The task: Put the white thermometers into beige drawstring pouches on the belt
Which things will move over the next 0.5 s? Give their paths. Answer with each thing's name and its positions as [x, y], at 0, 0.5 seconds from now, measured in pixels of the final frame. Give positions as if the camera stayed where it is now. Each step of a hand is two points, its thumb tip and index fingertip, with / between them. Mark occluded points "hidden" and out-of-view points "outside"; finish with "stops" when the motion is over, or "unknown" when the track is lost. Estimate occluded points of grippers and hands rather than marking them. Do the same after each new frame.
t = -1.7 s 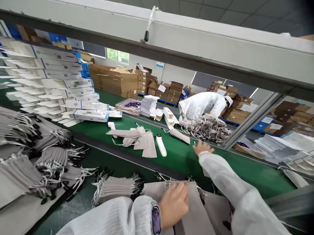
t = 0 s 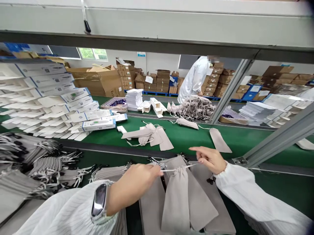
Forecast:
left hand: [162, 169]/[160, 176] [146, 172]/[148, 173]

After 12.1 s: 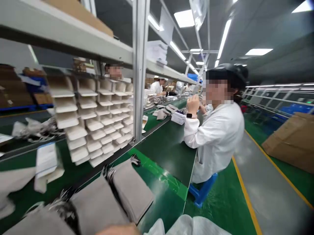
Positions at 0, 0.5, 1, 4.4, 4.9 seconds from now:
stack of beige pouches: hidden [104, 208] [95, 220] hidden hidden

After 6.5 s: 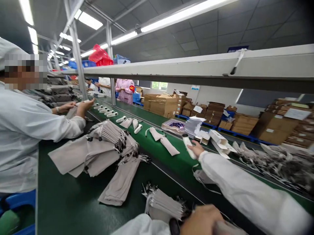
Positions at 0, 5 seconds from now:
left hand: [230, 234]/[227, 228] [121, 191]/[115, 195]

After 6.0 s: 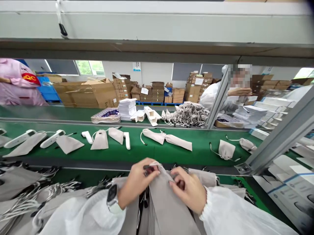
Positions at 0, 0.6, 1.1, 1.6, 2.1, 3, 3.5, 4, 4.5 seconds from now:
white thermometer: [127, 140] [127, 140] [127, 140] [127, 140] [168, 124] hidden hidden hidden hidden
beige drawstring pouch: [168, 206] [158, 204] [163, 206] [160, 195] [150, 183] [149, 169] [185, 126] [156, 141] [141, 145]
white thermometer: [87, 136] [87, 136] [87, 136] [87, 136] [87, 136] [87, 136] [87, 136] [87, 136] [162, 124]
beige drawstring pouch: hidden hidden hidden hidden hidden [166, 201] [166, 201] [163, 192] [160, 183]
left hand: [157, 167]/[157, 165] [158, 179]/[160, 174] [152, 174]/[155, 178] [164, 164]/[159, 165] [159, 149]/[160, 156] [160, 142]/[157, 145] [168, 167]/[171, 157] [169, 175]/[169, 176] [161, 175]/[158, 171]
right hand: [172, 180]/[170, 177] [169, 182]/[163, 178] [169, 177]/[160, 173] [152, 133]/[150, 133] [159, 124]/[166, 110] [180, 127]/[177, 127] [191, 126]/[191, 119] [155, 136]/[154, 133] [147, 126]/[152, 114]

